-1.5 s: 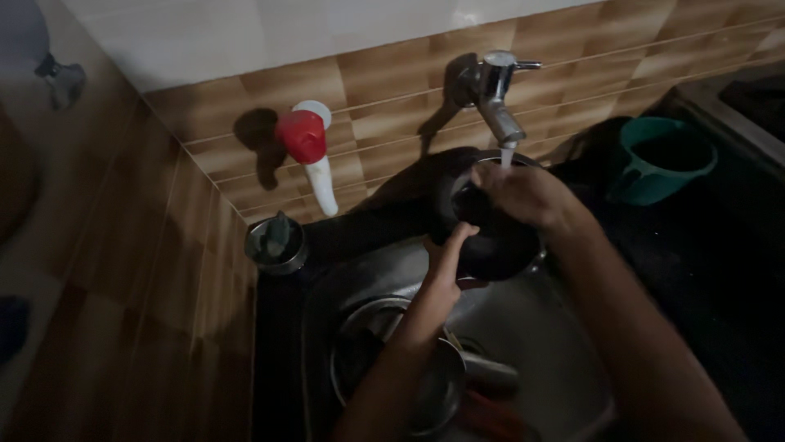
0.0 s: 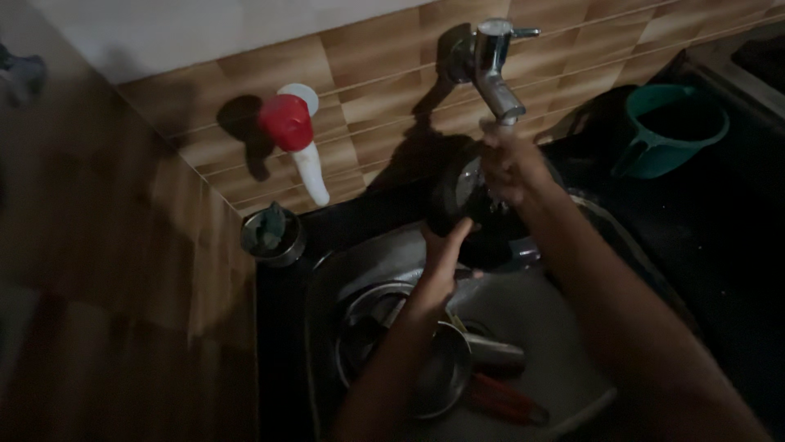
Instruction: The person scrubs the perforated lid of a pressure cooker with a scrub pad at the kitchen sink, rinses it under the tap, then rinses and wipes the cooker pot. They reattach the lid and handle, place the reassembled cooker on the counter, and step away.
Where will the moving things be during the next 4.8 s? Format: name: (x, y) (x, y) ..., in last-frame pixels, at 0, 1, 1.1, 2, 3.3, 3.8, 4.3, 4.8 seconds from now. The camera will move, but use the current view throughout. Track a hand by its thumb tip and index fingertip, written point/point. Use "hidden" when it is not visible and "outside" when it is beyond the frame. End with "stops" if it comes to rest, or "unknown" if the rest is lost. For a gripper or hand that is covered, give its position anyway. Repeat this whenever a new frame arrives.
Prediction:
black pressure cooker pot: (497, 206) (512, 202) (509, 206) (572, 263) (594, 283) (617, 313) (598, 328) (579, 323)
chrome tap lever: (518, 33) (514, 34) (498, 35) (501, 64) stops
left hand: (471, 220)/(429, 218) (484, 226)/(440, 213) (484, 233)/(438, 218) (530, 282)/(463, 257) (563, 308)/(502, 280) (596, 349)/(589, 334) (570, 368)/(481, 286) (548, 353)/(492, 294)
right hand: (486, 138)/(487, 130) (501, 70)/(524, 62) (476, 42)/(513, 32) (626, 381)/(651, 394) (593, 426)/(592, 422) outside/(542, 417) (575, 335)/(570, 292) (523, 276)/(518, 263)

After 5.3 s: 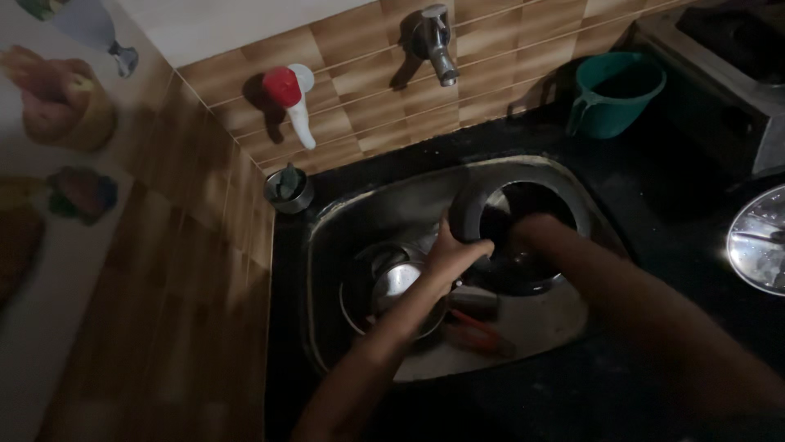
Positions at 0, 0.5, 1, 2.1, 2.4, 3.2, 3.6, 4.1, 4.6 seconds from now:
black pressure cooker pot: (519, 227) (504, 219) (496, 225) (522, 197) (499, 178) (466, 210) (472, 220) (475, 203) (472, 194)
left hand: (491, 248)/(453, 205) (481, 236)/(455, 212) (477, 242)/(441, 225) (461, 223)/(485, 240) (474, 218)/(497, 232) (400, 216)/(429, 206) (408, 216)/(430, 207) (409, 120)/(402, 104) (462, 44)/(466, 24)
right hand: (508, 253)/(508, 258) (513, 264)/(510, 271) (499, 228)/(492, 230) (566, 241)/(649, 140) (499, 317)/(503, 287) (546, 279)/(561, 266) (519, 284)/(525, 281) (525, 272)/(542, 268) (517, 261)/(528, 256)

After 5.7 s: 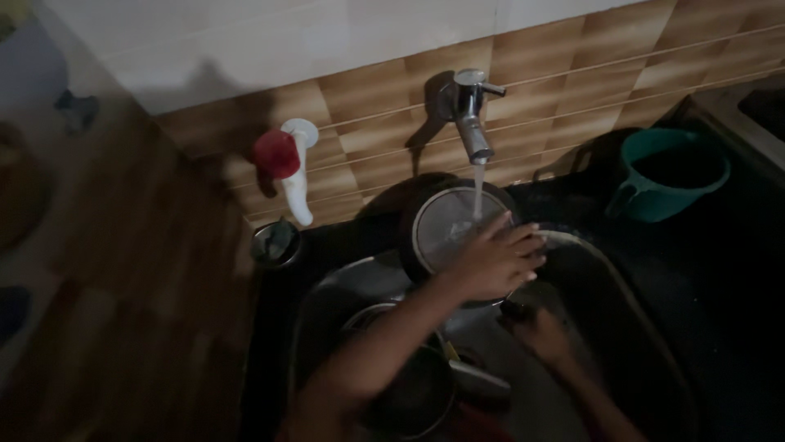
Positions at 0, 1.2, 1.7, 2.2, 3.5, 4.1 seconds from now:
black pressure cooker pot: (459, 236) (482, 249) (483, 250) (483, 252) (493, 242) (495, 243)
left hand: (535, 275)/(542, 255) (511, 223)/(454, 181) (513, 221)/(455, 181) (515, 220)/(455, 182) (419, 260)/(442, 266) (525, 245)/(516, 237)
right hand: (506, 318)/(507, 310) (517, 326)/(531, 314) (516, 326)/(531, 318) (518, 326)/(533, 319) (508, 336)/(508, 333) (528, 359)/(505, 340)

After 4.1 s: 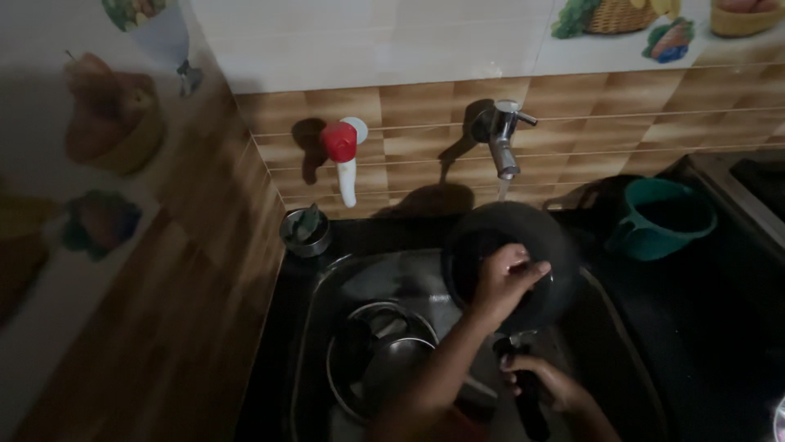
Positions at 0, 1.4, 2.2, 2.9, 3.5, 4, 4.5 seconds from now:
black pressure cooker pot: (510, 264) (496, 247) (491, 229) (491, 231) (487, 232) (496, 239) (492, 239)
chrome tap lever: (524, 115) (524, 115) (524, 115) (524, 115) (524, 115) (524, 115) (506, 116)
left hand: (541, 266)/(531, 260) (456, 231)/(442, 231) (458, 256)/(498, 272) (503, 272)/(509, 273) (501, 262)/(516, 274) (505, 256)/(514, 271) (502, 252)/(511, 276)
right hand: (531, 380)/(510, 360) (508, 316)/(503, 317) (521, 216)/(510, 214) (499, 262)/(508, 258) (492, 207)/(484, 201) (535, 162)/(558, 133) (488, 136)/(512, 127)

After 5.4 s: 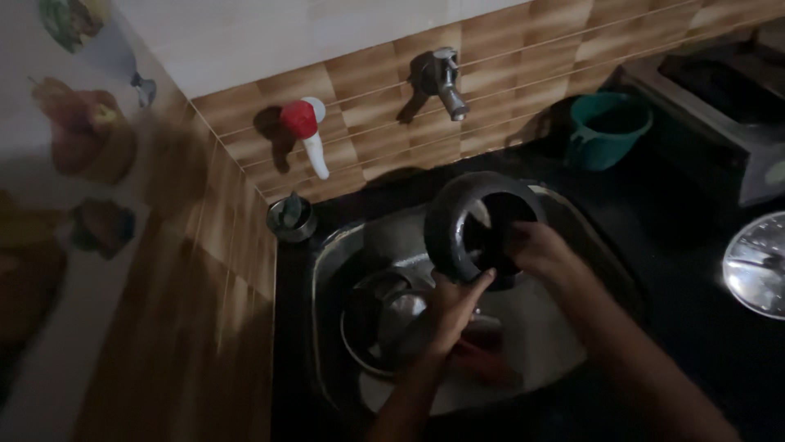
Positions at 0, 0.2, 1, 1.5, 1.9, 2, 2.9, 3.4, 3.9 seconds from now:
black pressure cooker pot: (485, 228) (499, 234) (515, 236) (521, 249) (500, 227) (502, 226) (516, 184) (507, 222) (495, 236)
left hand: (491, 269)/(464, 265) (498, 280)/(470, 271) (509, 283)/(490, 282) (503, 281)/(494, 282) (481, 263)/(485, 290) (481, 256)/(491, 289) (480, 239)/(544, 262) (400, 215)/(441, 216) (436, 218)/(451, 223)
right hand: (519, 225)/(509, 232) (510, 199)/(493, 205) (479, 236)/(469, 239) (482, 225)/(469, 226) (550, 269)/(530, 250) (574, 280)/(572, 258) (523, 334)/(526, 344) (595, 329)/(611, 314) (634, 288)/(636, 274)

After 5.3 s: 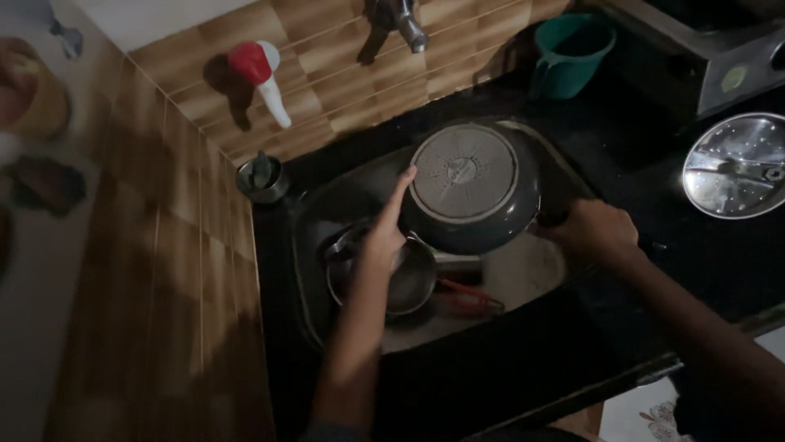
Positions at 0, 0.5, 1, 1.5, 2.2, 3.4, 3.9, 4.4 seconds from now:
black pressure cooker pot: (473, 188) (463, 196) (477, 186) (482, 186) (473, 196) (508, 157) (588, 185) (671, 231)
left hand: (406, 174)/(417, 180) (405, 174)/(410, 180) (416, 181)/(417, 180) (416, 178)/(423, 174) (402, 189)/(411, 189) (407, 126)/(421, 135) (540, 197)/(526, 204) (621, 236)/(597, 239)
right hand: (528, 235)/(572, 243) (523, 245)/(554, 238) (542, 233)/(558, 224) (547, 233)/(561, 228) (539, 239)/(564, 238) (550, 236)/(553, 235) (615, 254)/(598, 277) (680, 309)/(658, 328)

